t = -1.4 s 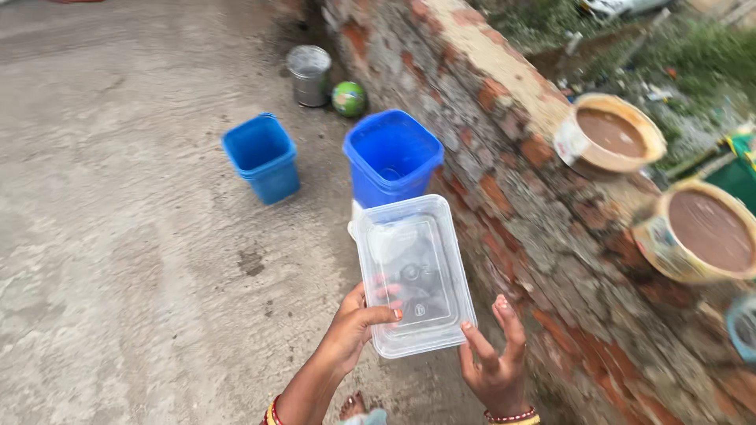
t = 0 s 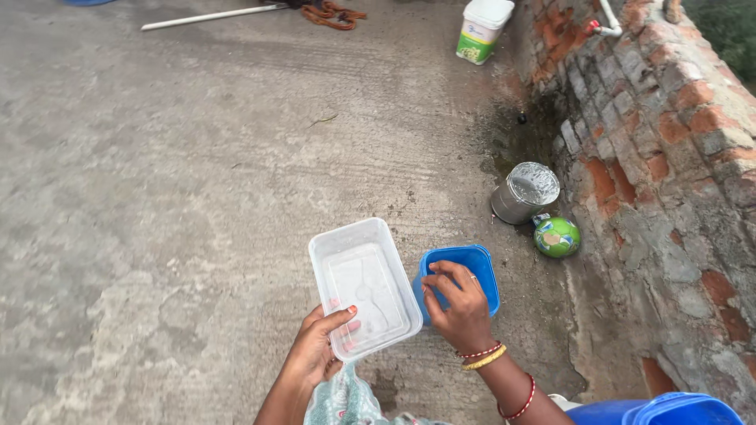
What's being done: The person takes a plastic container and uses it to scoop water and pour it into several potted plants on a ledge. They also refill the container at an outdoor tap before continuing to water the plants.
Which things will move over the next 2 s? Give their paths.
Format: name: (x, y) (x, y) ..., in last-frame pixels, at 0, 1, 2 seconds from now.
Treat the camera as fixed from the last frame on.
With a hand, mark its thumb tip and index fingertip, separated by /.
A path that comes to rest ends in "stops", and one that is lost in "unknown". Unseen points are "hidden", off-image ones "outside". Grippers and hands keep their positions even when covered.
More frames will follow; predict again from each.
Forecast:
clear rectangular plastic container: (364, 288) (446, 108) (519, 80)
left hand: (350, 310)/(351, 301) (433, 107)/(427, 116) (510, 74)/(503, 88)
right hand: (427, 288)/(428, 279) (489, 103)/(492, 96) (544, 42)/(550, 47)

